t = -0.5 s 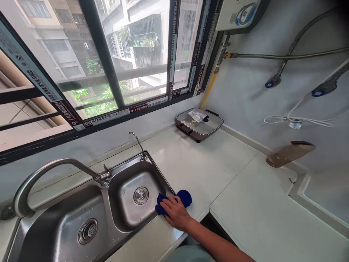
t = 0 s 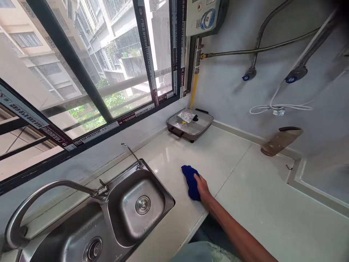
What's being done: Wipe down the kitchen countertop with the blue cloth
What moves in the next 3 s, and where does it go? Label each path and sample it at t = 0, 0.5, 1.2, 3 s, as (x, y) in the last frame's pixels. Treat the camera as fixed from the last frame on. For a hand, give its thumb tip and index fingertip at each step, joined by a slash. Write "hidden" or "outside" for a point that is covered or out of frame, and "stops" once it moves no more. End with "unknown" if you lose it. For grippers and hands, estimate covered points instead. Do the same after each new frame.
blue cloth: (177, 200) (183, 192) (165, 218) (130, 234)

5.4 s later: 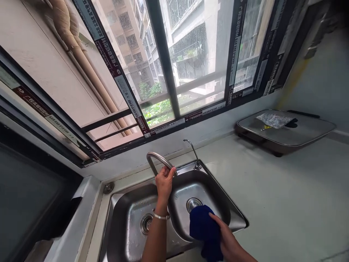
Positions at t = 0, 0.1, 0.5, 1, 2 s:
blue cloth: (205, 229) (209, 231) (212, 218) (201, 208) (182, 193)
right hand: (209, 214)/(206, 216) (213, 216)/(209, 216) (220, 208)/(214, 209) (207, 198)/(204, 202) (187, 179)/(186, 184)

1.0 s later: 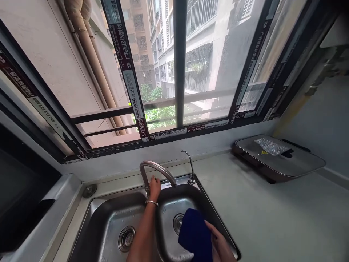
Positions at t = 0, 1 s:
blue cloth: (195, 234) (176, 212)
left hand: (158, 180)/(156, 175) (158, 185)/(159, 181)
right hand: (204, 223)/(200, 226) (183, 197)/(181, 201)

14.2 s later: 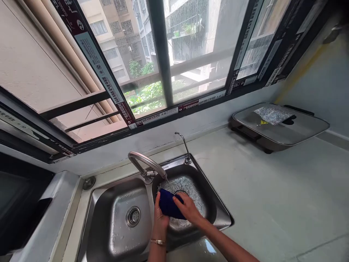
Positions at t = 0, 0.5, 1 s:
blue cloth: (171, 205) (178, 204) (176, 197)
right hand: (170, 199)/(171, 204) (169, 182)/(171, 188) (174, 181)/(174, 185)

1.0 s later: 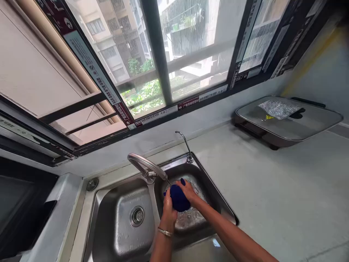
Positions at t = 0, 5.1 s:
blue cloth: (179, 197) (172, 200)
left hand: (172, 186)/(175, 188) (174, 188)/(168, 193)

